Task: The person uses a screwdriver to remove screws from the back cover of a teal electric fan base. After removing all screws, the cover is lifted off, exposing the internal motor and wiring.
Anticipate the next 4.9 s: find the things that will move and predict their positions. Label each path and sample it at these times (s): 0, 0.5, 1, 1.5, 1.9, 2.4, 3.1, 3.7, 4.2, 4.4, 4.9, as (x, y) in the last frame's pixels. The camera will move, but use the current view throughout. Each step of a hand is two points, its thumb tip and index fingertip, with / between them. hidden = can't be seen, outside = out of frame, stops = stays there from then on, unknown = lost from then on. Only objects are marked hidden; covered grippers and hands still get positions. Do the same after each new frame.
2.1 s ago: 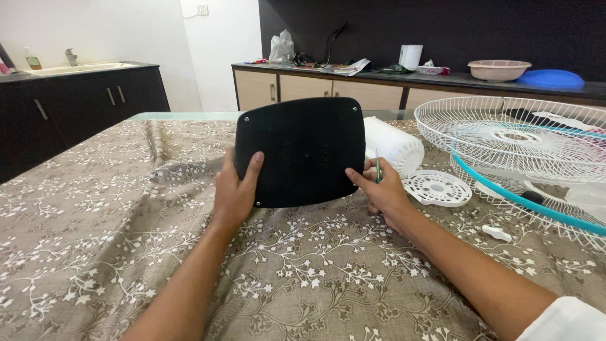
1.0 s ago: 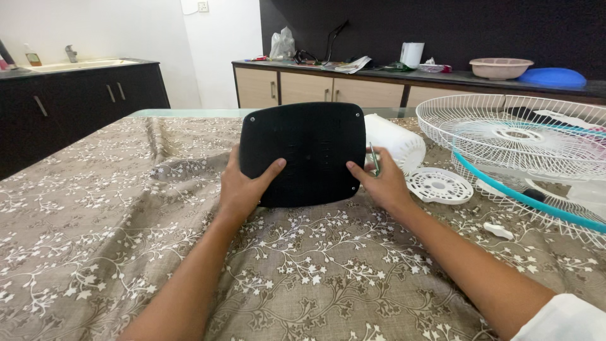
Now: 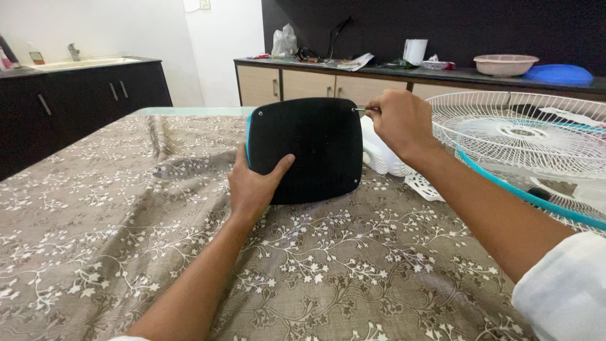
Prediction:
green-handled screwdriver: (373, 110) (362, 110) (361, 107) (358, 107) (357, 107) (358, 108) (355, 107) (355, 124) (363, 167) (368, 168) (373, 168)
right hand: (367, 112)/(369, 111) (364, 113)/(367, 112) (364, 110)/(365, 109) (360, 110)/(365, 108) (363, 111)/(367, 112) (359, 111)/(362, 105) (357, 109)/(366, 114) (352, 124)/(357, 126) (338, 178)/(356, 164) (343, 175)/(359, 156) (343, 181)/(354, 143)

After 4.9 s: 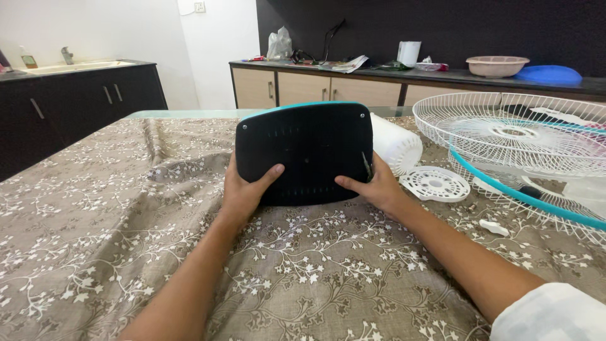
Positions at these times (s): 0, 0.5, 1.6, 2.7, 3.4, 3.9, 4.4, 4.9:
green-handled screwdriver: (367, 169) (362, 169) (374, 132) (370, 162) (368, 175) (365, 176) (378, 155) (373, 154)
left hand: (281, 168)/(257, 144) (282, 167)/(255, 146) (237, 131)/(244, 125) (236, 133)/(245, 124) (267, 212)/(251, 179) (267, 214)/(253, 186) (256, 168)/(245, 173) (257, 161)/(254, 174)
right hand: (338, 181)/(348, 145) (332, 178)/(342, 151) (360, 123)/(353, 141) (347, 159)/(347, 165) (347, 201)/(344, 171) (345, 197)/(346, 179) (362, 154)/(351, 151) (349, 158)/(348, 153)

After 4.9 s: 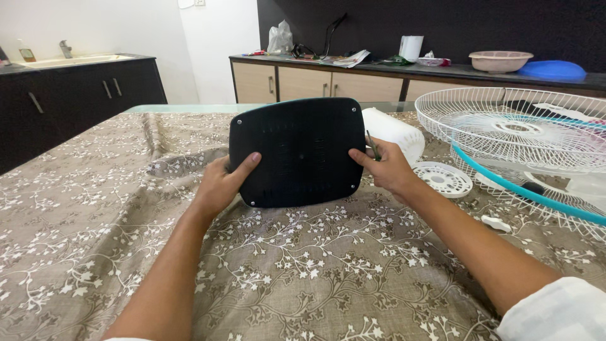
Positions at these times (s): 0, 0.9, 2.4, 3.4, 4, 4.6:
teal fan stand with black base plate: (298, 152) (252, 153) (182, 135) (178, 144) stops
green-handled screwdriver: (374, 149) (335, 178) (379, 205) stops
white plastic motor cover: (396, 135) (396, 135) (396, 135) (376, 127) (350, 143) (377, 144)
left hand: (256, 156)/(253, 169) (225, 138)/(196, 138) (187, 168)/(152, 143) (270, 173)/(281, 164) (299, 176)/(280, 146) (314, 183)/(289, 148)
right hand: (350, 153)/(349, 148) (311, 191)/(310, 161) (364, 175)/(381, 180) (372, 159)/(411, 120) (404, 126)/(371, 135) (403, 139)/(418, 124)

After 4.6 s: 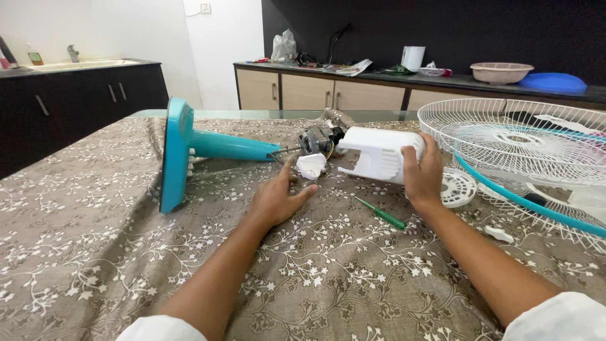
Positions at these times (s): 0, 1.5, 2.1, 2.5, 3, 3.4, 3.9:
white plastic motor cover: (382, 154) (377, 156) (378, 156) (376, 156) (375, 156) (370, 154) (369, 136)
fan motor with white bracket: (316, 146) (315, 154) (315, 155) (315, 154) (315, 155) (307, 145) (286, 143)
left hand: (318, 190)/(293, 155) (310, 187)/(289, 153) (315, 193)/(289, 167) (318, 190)/(293, 168) (307, 172)/(295, 152) (293, 161)/(282, 143) (273, 162)/(262, 145)
right hand: (406, 147)/(421, 133) (374, 158)/(418, 134) (371, 168)/(413, 137) (367, 172)/(413, 135) (366, 172)/(412, 135) (361, 171)/(406, 135) (360, 158)/(400, 115)

